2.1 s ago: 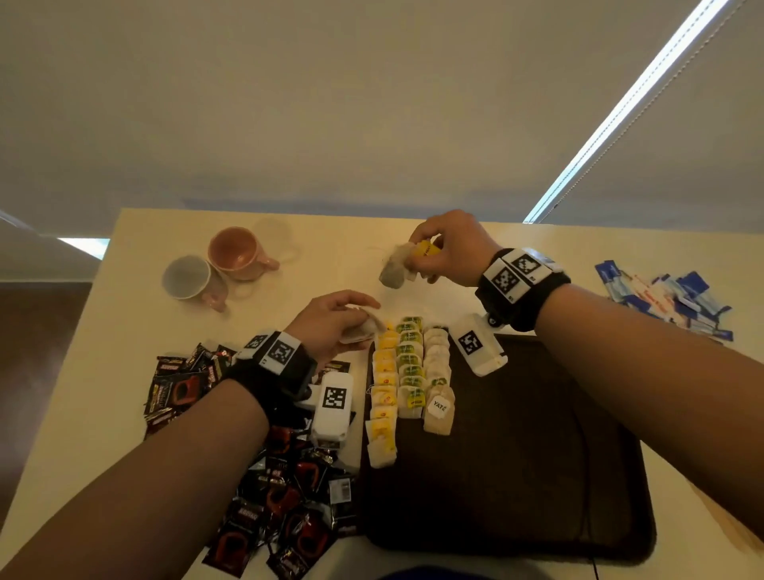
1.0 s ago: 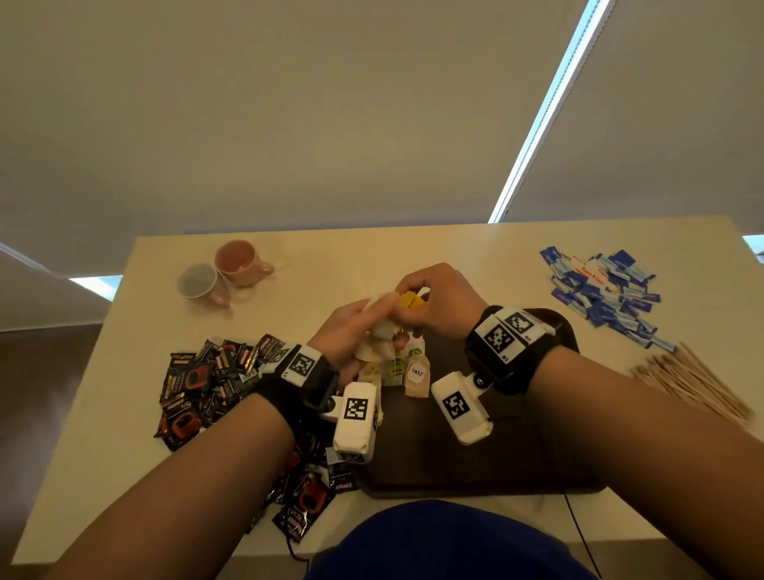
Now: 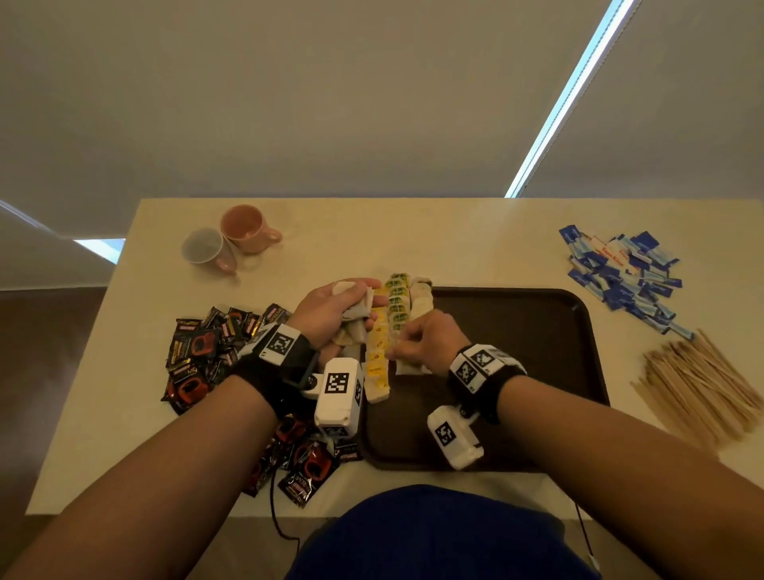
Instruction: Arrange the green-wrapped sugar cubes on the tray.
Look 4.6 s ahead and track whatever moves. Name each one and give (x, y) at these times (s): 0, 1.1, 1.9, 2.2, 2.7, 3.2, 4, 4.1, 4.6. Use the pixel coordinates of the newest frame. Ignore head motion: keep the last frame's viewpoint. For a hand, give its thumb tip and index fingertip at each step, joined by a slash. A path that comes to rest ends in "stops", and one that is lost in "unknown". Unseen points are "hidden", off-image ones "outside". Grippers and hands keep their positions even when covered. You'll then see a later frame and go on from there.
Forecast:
tea bag with yellow tag: (392, 346) (377, 396) hidden hidden (382, 401) stops
handful of tea bags: (355, 311) (357, 314) (378, 317) (377, 307) (359, 313) (367, 308) (370, 316) (371, 316) (371, 323)
plain white tea bag: hidden hidden (397, 281) (395, 281) (444, 293) (427, 367) (427, 359) stops
left hand: (364, 283)/(381, 286) (364, 291)/(381, 295) (379, 290)/(407, 286) (401, 294)/(400, 288) (367, 286)/(380, 286) (378, 283)/(391, 284) (372, 293)/(400, 286) (375, 291)/(397, 279) (395, 290)/(410, 295)
right hand: (386, 351)/(401, 355) (376, 385)/(381, 373) (410, 280)/(406, 276) (399, 282)/(401, 285) (447, 289)/(449, 292) (431, 365)/(430, 361) (396, 276)/(398, 279) (395, 275)/(399, 268) (394, 285)/(397, 278)

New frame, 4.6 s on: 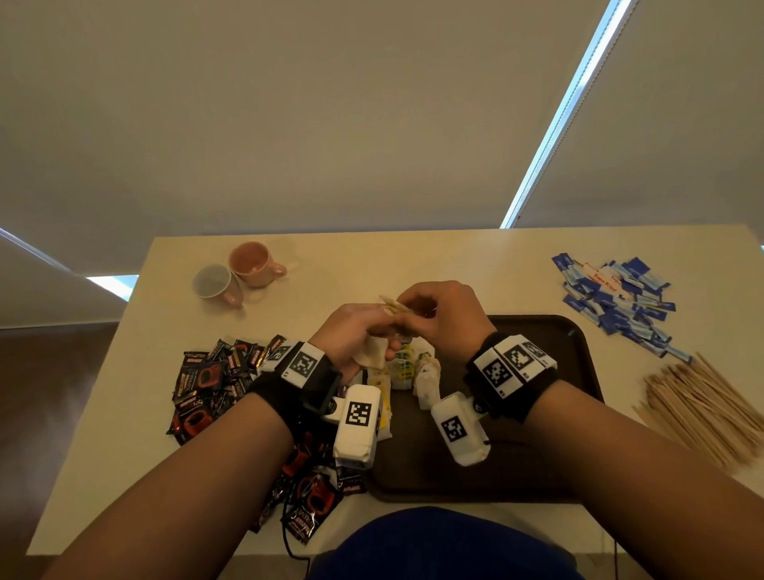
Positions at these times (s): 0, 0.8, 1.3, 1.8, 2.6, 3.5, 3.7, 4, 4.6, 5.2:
handful of tea bags: (371, 352) (352, 351) (351, 360) (356, 368) hidden hidden hidden hidden hidden hidden
tea bag with yellow tag: (394, 307) (416, 353) (377, 434) (386, 439) stops
tea bag with green and red tag: hidden (368, 313) (368, 313) (368, 313) (410, 330) (415, 322) (416, 321) (416, 317) (410, 312) (410, 312)
left hand: (394, 319)/(407, 324) (369, 317)/(389, 316) (369, 325)/(387, 324) (380, 331)/(399, 332) (404, 314)/(402, 319) (405, 314)/(405, 318) (405, 315)/(402, 316) (405, 310)/(400, 309) (408, 287)/(411, 296) (405, 299)/(398, 305)
right hand: (392, 315)/(395, 308) (415, 355)/(419, 352) (383, 432)/(386, 424) (407, 308)/(393, 294) (411, 317)/(407, 317) (426, 296)/(416, 291) (425, 296)/(422, 289) (426, 294)/(418, 288) (411, 302)/(402, 297) (415, 308)/(418, 306)

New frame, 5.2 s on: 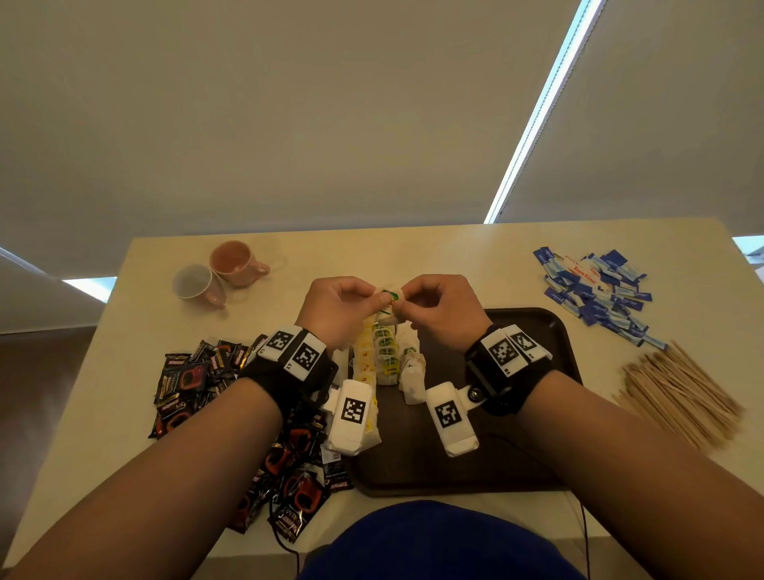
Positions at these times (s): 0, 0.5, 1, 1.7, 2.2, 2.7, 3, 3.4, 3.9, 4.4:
tea bag with green and red tag: (390, 306) (415, 375) (414, 393) stops
tea bag with green and yellow tag: hidden hidden (350, 341) (398, 286) (409, 285) (391, 269) (390, 278) (380, 275) (389, 273) (391, 308)
left hand: (387, 294)/(379, 300) (364, 281)/(371, 297) (358, 279)/(377, 300) (373, 313)/(389, 293) (368, 293)/(378, 285) (395, 264)/(392, 268) (384, 267)/(391, 270) (368, 260)/(374, 259) (372, 260)/(382, 260) (379, 289)/(388, 293)
right hand: (397, 302)/(399, 301) (422, 367)/(422, 363) (421, 378)/(431, 376) (403, 292)/(397, 290) (412, 291)/(408, 286) (393, 282)/(387, 272) (399, 279)/(403, 264) (396, 307)/(391, 315) (400, 360)/(377, 344) (411, 311)/(406, 314)

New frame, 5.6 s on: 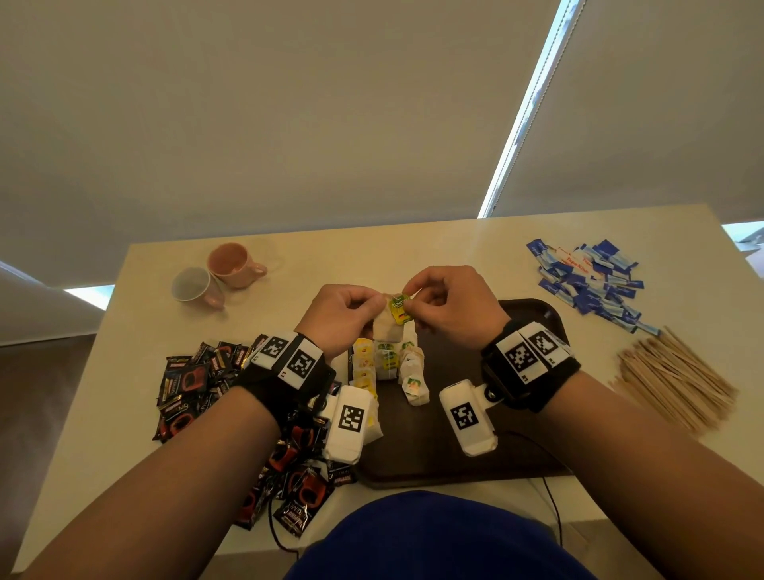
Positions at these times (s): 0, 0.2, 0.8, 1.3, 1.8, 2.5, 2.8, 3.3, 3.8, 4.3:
tea bag with green and yellow tag: (390, 319) (389, 322) (395, 317) (390, 312) (399, 350) (385, 368) stops
left hand: (382, 298)/(391, 304) (380, 301)/(390, 307) (386, 301)/(396, 304) (384, 310)/(390, 304) (373, 323)/(377, 318) (358, 337)/(364, 339) (357, 352)/(362, 352) (356, 400)/(354, 408) (351, 373)/(356, 380) (361, 357)/(365, 360)
right hand: (405, 303)/(404, 295) (404, 304)/(402, 297) (404, 300)/(406, 295) (398, 299)/(396, 291) (407, 340)/(405, 339) (393, 361)/(392, 365) (394, 363)/(397, 362) (374, 428)/(384, 426) (398, 380)/(401, 386) (424, 332)/(426, 327)

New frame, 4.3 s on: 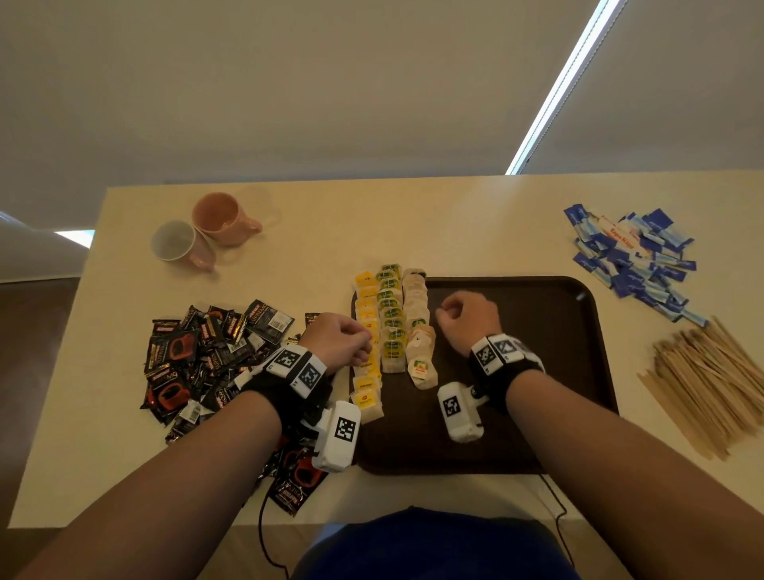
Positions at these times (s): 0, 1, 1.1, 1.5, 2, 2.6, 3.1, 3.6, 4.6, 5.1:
stack of white tea bags: (415, 295) (419, 295) (422, 293) (418, 296) (388, 415) (380, 418) (388, 411) (387, 420) stops
bunch of tea bags with round tag: (420, 342) (420, 342) (420, 342) (420, 342) (420, 342) (420, 342) (420, 342) (419, 342) (421, 353) (429, 356)
left hand: (365, 336)/(370, 341) (360, 329)/(365, 330) (359, 330)/(365, 332) (357, 334)/(363, 334) (349, 355)/(355, 357) (353, 355)/(359, 355) (360, 353)/(365, 353) (360, 351)/(365, 350) (367, 352)/(372, 351) (405, 374)/(401, 348)
right hand: (438, 310)/(441, 304) (424, 284)/(426, 286) (431, 278)/(435, 281) (427, 268)/(430, 271) (392, 376)/(392, 369) (392, 382)/(406, 372) (390, 398)/(391, 379) (418, 341)/(429, 290) (419, 369)/(414, 337) (427, 374)/(423, 352)

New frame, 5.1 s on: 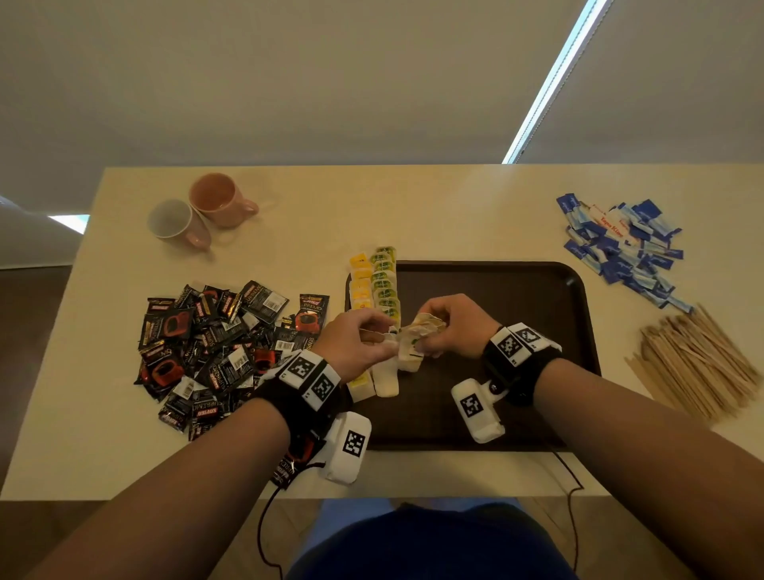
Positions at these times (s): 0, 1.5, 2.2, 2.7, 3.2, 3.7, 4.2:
tea bag with green and red tag: (407, 348) (352, 346) (347, 344) (348, 342) (348, 342) (358, 350) (354, 369)
bunch of tea bags with round tag: (420, 330) (391, 344) (388, 394) (390, 397) (385, 389) (387, 396) (387, 396)
left hand: (397, 349)/(394, 325) (353, 354)/(355, 336) (350, 351)/(351, 333) (352, 348)/(352, 331) (351, 350)/(351, 334) (361, 360)/(359, 344) (354, 377)/(350, 356)
right hand: (418, 351)/(415, 330) (396, 336)/(393, 323) (391, 374)/(384, 355) (388, 374)/(389, 369) (387, 390)/(394, 377) (374, 340)/(382, 326) (361, 342)/(363, 339)

